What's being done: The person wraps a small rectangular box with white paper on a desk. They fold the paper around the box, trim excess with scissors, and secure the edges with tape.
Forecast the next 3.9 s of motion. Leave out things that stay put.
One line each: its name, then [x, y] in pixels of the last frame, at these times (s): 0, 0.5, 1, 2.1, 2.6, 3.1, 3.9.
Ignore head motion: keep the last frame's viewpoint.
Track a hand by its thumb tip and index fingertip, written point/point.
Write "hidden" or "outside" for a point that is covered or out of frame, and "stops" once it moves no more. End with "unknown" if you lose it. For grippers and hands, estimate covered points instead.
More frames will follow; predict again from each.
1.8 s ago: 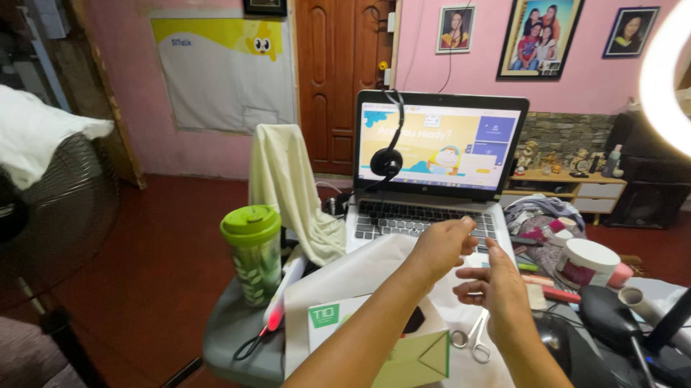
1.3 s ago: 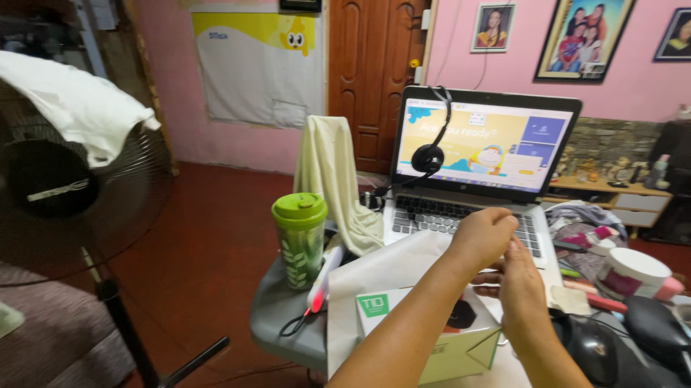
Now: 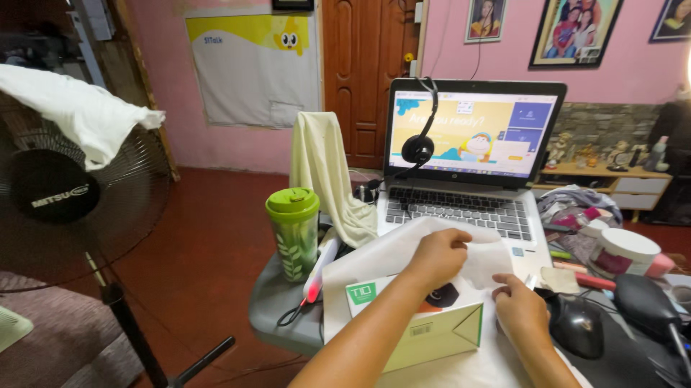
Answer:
small green and white box: [423, 321] [422, 323] [443, 300] [435, 304] [436, 304] [452, 301] [455, 273]
white wrapping paper sheet: [443, 291] [454, 299] [450, 300] [428, 284] [417, 273] [399, 269] [408, 254]
left hand: [462, 248]/[470, 235] [467, 322]/[462, 271] [468, 284]/[475, 257] [439, 235]/[434, 235] [410, 244]/[410, 233] [383, 219]/[383, 213] [371, 178]/[367, 171]
right hand: [504, 294]/[497, 277] [520, 296]/[507, 272] [506, 290]/[499, 275] [484, 261]/[476, 274] [482, 265]/[478, 272] [493, 253]/[489, 266] [506, 245]/[496, 255]

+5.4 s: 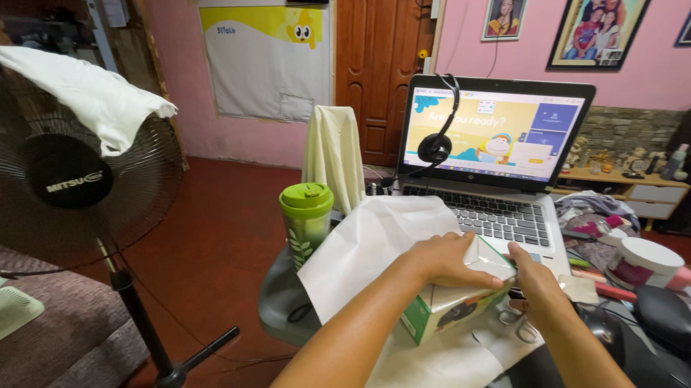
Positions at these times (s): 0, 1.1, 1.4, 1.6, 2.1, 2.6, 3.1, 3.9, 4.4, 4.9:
small green and white box: [456, 289] [454, 292] [451, 290] [451, 292] [449, 293] [448, 292] [446, 287] [441, 287] [446, 280] [462, 270]
white wrapping paper sheet: [394, 269] [394, 269] [394, 269] [394, 269] [398, 276] [398, 279] [399, 277] [403, 276] [410, 259] [419, 253]
left hand: [495, 292]/[467, 233] [488, 299]/[451, 232] [487, 296]/[447, 231] [488, 296]/[449, 233] [483, 296]/[443, 231] [487, 295]/[444, 230] [479, 291]/[440, 226] [475, 276]/[434, 225] [485, 264]/[435, 224] [497, 259]/[441, 212]
right hand: [516, 248]/[505, 259] [535, 291]/[525, 283] [533, 273]/[527, 268] [534, 270]/[525, 266] [499, 276]/[503, 276] [496, 282]/[502, 281] [494, 278]/[506, 282] [503, 277]/[502, 277] [501, 224]/[495, 217] [522, 261]/[512, 246]

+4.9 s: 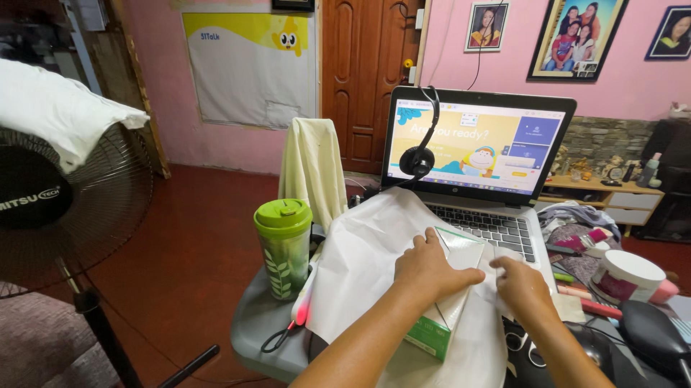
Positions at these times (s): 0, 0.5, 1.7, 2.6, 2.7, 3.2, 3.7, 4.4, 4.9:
white wrapping paper sheet: [399, 280] [404, 294] [406, 298] [406, 302] [402, 299] [400, 293] stops
left hand: [481, 283]/[422, 231] [483, 282]/[435, 235] [479, 283]/[434, 242] [477, 280]/[437, 244] [477, 279]/[441, 245] [478, 281]/[445, 250] [477, 289]/[456, 253] [465, 285]/[454, 252] [469, 287]/[456, 258]
right hand: [505, 279]/[494, 263] [497, 306]/[506, 302] [491, 306]/[506, 313] [509, 298]/[525, 290] [513, 296]/[521, 285] [525, 298]/[518, 299] [508, 286]/[503, 286] [491, 273]/[495, 273] [501, 280]/[516, 273]

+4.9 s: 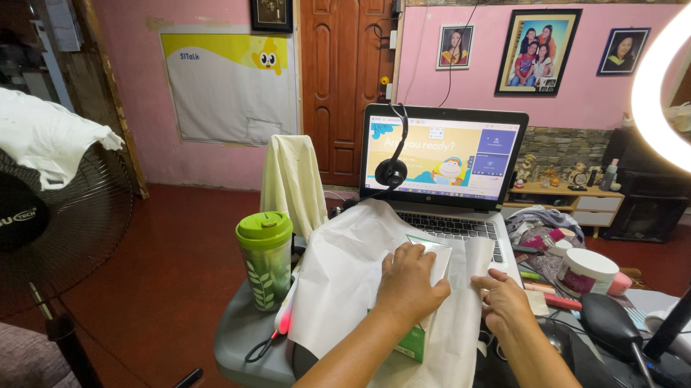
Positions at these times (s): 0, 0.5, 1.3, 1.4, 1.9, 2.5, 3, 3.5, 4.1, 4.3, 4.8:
left hand: [443, 284]/[432, 258] [443, 294]/[433, 263] [460, 301]/[436, 270] [473, 313]/[441, 279] [494, 356]/[454, 294] [449, 301]/[442, 297] [441, 291]/[434, 294] [439, 291]/[431, 289] [440, 291]/[431, 289] [441, 287]/[435, 282] [435, 284]/[432, 285]
right hand: [475, 279]/[490, 271] [470, 273]/[467, 272] [478, 263]/[480, 260] [477, 262]/[480, 258] [476, 262]/[479, 254] [472, 265]/[479, 253] [474, 265]/[469, 253] [472, 270]/[471, 256] [469, 266]/[465, 249] [464, 257]/[465, 250] [476, 267]/[470, 255]

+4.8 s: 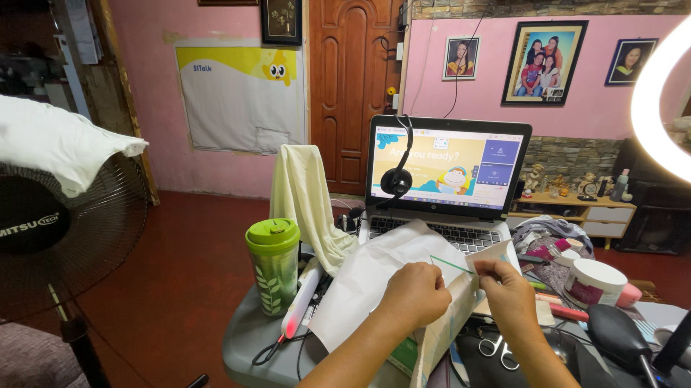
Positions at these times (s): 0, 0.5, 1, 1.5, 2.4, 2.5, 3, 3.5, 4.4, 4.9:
white wrapping paper sheet: [397, 296] [398, 302] [396, 300] [399, 299] [412, 302] [412, 302] [412, 307] [415, 307] [413, 311] [417, 304]
left hand: [439, 291]/[437, 293] [449, 289]/[441, 291] [459, 330]/[439, 301] [444, 337]/[433, 316] [434, 315]/[421, 278] [435, 312]/[424, 276] [453, 297]/[427, 305] [441, 316]/[421, 313] [412, 322]/[409, 323] [418, 323]/[414, 311]
right hand: [481, 275]/[475, 264] [460, 280]/[457, 269] [472, 276]/[468, 275] [475, 275]/[471, 276] [479, 281]/[474, 280] [482, 281]/[477, 280] stops

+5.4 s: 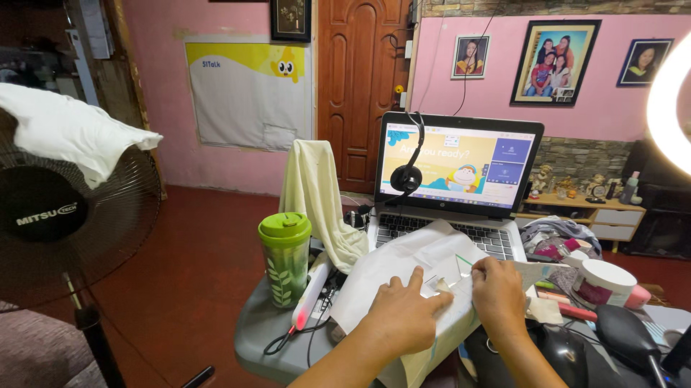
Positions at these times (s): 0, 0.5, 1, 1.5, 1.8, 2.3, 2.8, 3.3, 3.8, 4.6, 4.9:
small green and white box: [434, 304] [433, 297] [431, 305] [435, 301] [435, 300] [439, 303] [441, 305] [440, 305] [432, 316] [447, 316] [444, 314]
white wrapping paper sheet: [421, 293] [419, 288] [415, 293] [419, 290] [421, 289] [423, 291] [428, 295] [430, 297] [432, 306] [455, 308] [453, 307]
left hand: [425, 323]/[452, 298] [427, 313]/[441, 285] [466, 326]/[429, 279] [465, 332]/[429, 277] [456, 328]/[431, 285] [442, 329]/[428, 287] [445, 334]/[430, 288] [443, 333]/[428, 289] [454, 311]/[430, 286] [402, 271]/[395, 260] [397, 264]/[395, 258]
right hand: [475, 270]/[476, 269] [473, 270]/[474, 268] [473, 271]/[474, 269] [475, 271]/[477, 268] [482, 268]/[484, 265] [511, 268]/[503, 249] [498, 258]/[489, 266] [495, 257]/[482, 251] [456, 274]/[455, 271] [462, 282]/[466, 281] [464, 281]/[466, 281]

